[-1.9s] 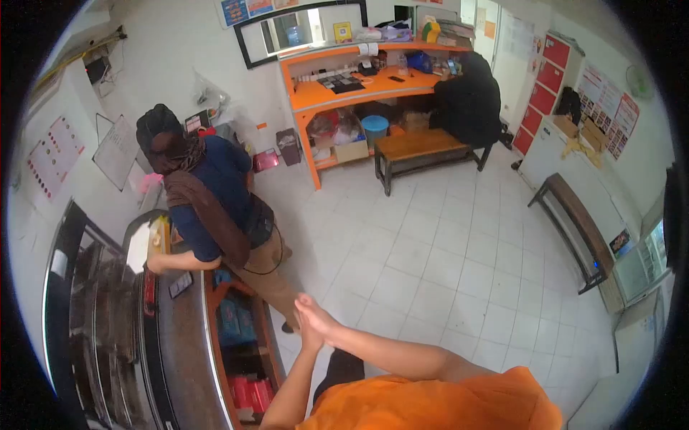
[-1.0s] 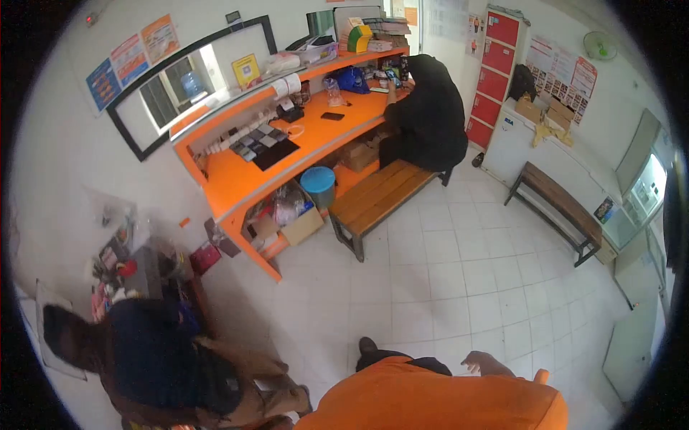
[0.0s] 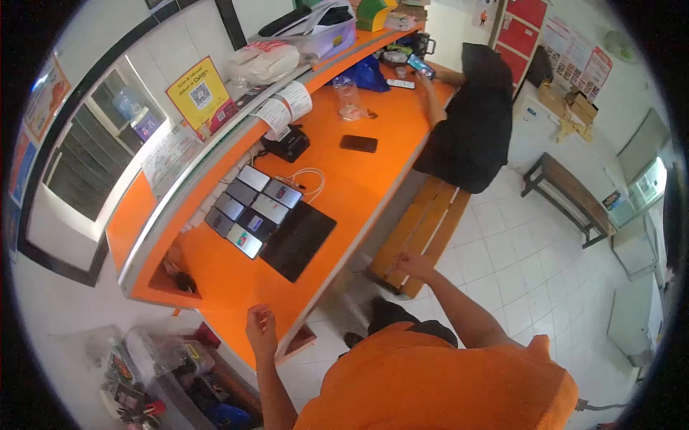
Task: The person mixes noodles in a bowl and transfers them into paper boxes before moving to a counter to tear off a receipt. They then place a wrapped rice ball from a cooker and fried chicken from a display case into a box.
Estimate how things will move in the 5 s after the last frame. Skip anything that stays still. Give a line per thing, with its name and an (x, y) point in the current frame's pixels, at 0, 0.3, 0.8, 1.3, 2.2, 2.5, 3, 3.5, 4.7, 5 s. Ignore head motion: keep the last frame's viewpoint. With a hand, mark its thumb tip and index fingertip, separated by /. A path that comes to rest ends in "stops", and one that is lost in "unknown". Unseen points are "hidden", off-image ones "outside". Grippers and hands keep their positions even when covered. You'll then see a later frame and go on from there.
long printed receipt: hidden hidden hidden hidden hidden hidden (313, 139) (313, 139) (326, 195) (330, 202)
left hand: (271, 314)/(266, 309) (288, 244)/(284, 237) (302, 167)/(297, 161) (301, 169)/(298, 152) (294, 172)/(287, 155) (294, 164)/(293, 150) (295, 175)/(291, 154) (297, 151)/(292, 137) (313, 197)/(311, 185) (351, 220)/(352, 209)
right hand: (395, 263)/(392, 259) (339, 167)/(339, 165) (288, 128)/(289, 126) (285, 123)/(285, 121) (295, 128)/(290, 126) (318, 135)/(313, 136) (331, 139)/(332, 139) (335, 144)/(334, 146) (351, 209)/(349, 213) (355, 216)/(359, 220)

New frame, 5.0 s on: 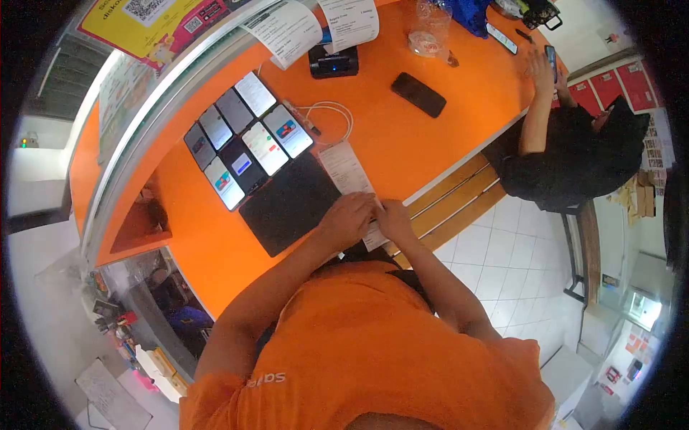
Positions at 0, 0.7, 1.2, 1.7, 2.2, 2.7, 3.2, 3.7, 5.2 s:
long printed receipt: (348, 175) (349, 183) (351, 186) (348, 184) (345, 187) (343, 190) (361, 185) (350, 181) (189, 101)
short order ticket: hidden hidden hidden (375, 252) (380, 218) (364, 227) (225, 266) (210, 272) (208, 289)
left hand: (366, 219)/(373, 205) (369, 232)/(380, 219) (369, 235)/(381, 222) (367, 234)/(379, 215) (371, 232)/(373, 212) (352, 242)/(359, 216) (233, 283)/(231, 268) (219, 289)/(215, 278) (217, 300)/(218, 287)
right hand: (374, 205)/(377, 207) (388, 227)/(388, 231) (384, 228)/(379, 233) (380, 237)/(378, 246) (382, 182)/(388, 174) (334, 188)/(339, 162) (362, 169)/(366, 154) (332, 160)/(339, 146) (224, 302)/(207, 259)

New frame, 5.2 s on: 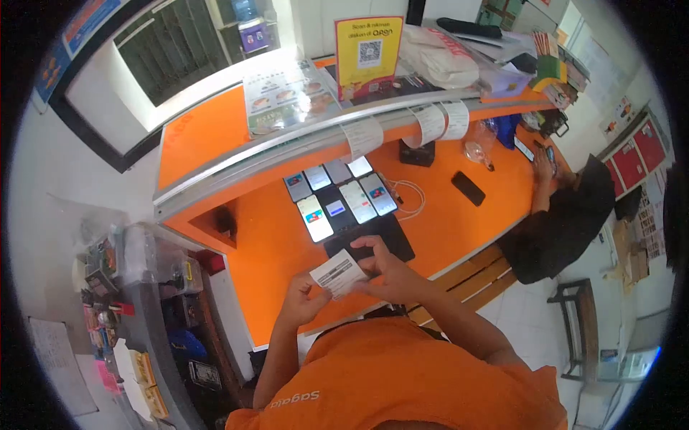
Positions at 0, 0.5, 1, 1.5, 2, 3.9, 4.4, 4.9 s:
short order ticket: (339, 274) (413, 294) (425, 380) (427, 380) (452, 340) hidden hidden hidden
left hand: (329, 293)/(335, 282) (330, 321)/(335, 315) (342, 409)/(343, 412) outside (484, 401)/(485, 400) outside unknown
right hand: (359, 284)/(356, 246) (424, 306)/(415, 276) (445, 367)/(419, 353) (442, 359)/(409, 370) (449, 310)/(426, 341) unknown

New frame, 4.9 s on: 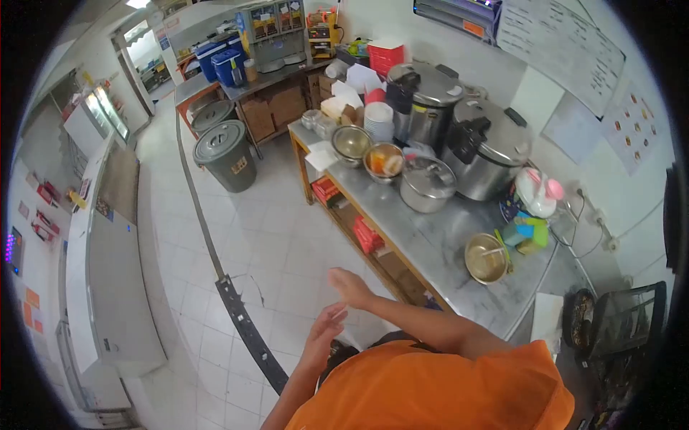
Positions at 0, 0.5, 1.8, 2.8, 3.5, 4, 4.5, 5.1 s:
paper takeaway box: (342, 105) (342, 105) (341, 116) (372, 174) (431, 239) stops
rice cooker lid: (424, 82) (424, 82) (424, 82) (424, 102) (434, 93) (445, 72) (437, 96) (429, 107)
wrapped rice ball: hidden hidden hidden hidden hidden (442, 140) (423, 126) (397, 233)
left hand: (337, 317)/(340, 301) (295, 213)/(287, 197) (326, 117)/(328, 118) (389, 99)/(392, 93) (413, 71)/(411, 57) (436, 42)/(426, 23) (419, 77)/(416, 59) (395, 216)/(392, 228)
right hand: (329, 281)/(330, 274) (306, 145)/(299, 154) (329, 110)/(332, 113) (350, 173)/(357, 174) (414, 145)/(421, 144) (431, 130)/(433, 128) (410, 102)/(421, 106) (397, 224)/(407, 228)

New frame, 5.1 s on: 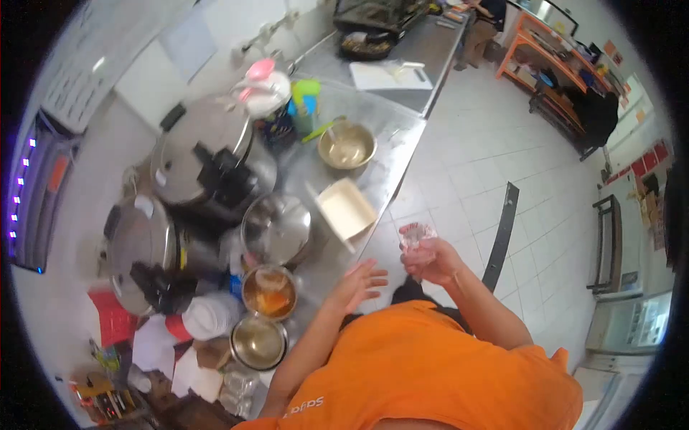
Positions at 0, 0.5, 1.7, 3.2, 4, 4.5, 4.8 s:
paper takeaway box: (344, 211) (351, 224) (501, 73) (438, 23) stops
wrapped rice ball: (418, 242) (510, 233) (480, 96) (438, 31) stops
left hand: (366, 261)/(370, 263) (360, 252)/(358, 250) (484, 64)/(486, 67) outside outside (422, 41)/(420, 43) (404, 61)/(402, 65)
right hand: (423, 242)/(405, 231) (546, 209)/(537, 201) (500, 68)/(500, 65) (474, 21)/(472, 22) (460, 12)/(456, 13) outside outside

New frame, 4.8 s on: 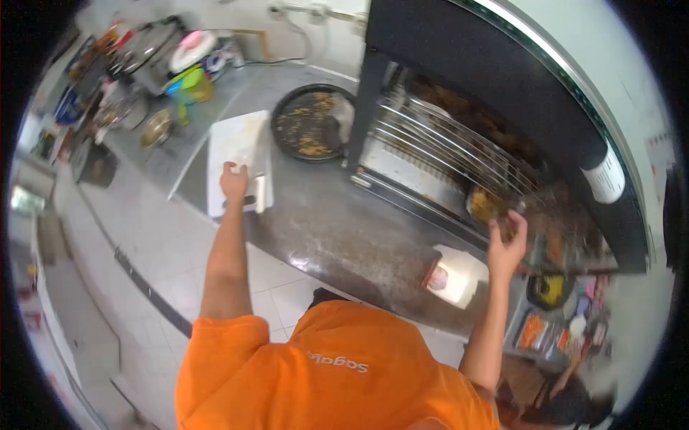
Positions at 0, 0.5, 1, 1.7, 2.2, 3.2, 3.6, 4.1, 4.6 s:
sliding glass door: (554, 226) (490, 192) (455, 160) stops
sliding glass door: (568, 232) (568, 232) (548, 241) (450, 161) stops
clear plastic glove: (243, 148) (249, 153) (245, 152) (505, 300) (511, 311) (515, 290) hidden hidden hidden
left hand: (243, 167)/(233, 164) (246, 153)/(235, 168) (235, 165)/(231, 163) (491, 301)/(491, 299) (506, 327)/(510, 324) (489, 320)/(495, 320) (483, 320)/(486, 319) (472, 313)/(473, 311) (473, 310)/(474, 307)
right hand: (494, 223)/(508, 213) (429, 214)/(447, 194) (570, 271)/(583, 276) (515, 312)/(512, 303) (525, 296)/(515, 289) (532, 280)/(518, 265) (542, 220)/(542, 228) (547, 231)/(554, 227) (476, 293)/(476, 286)

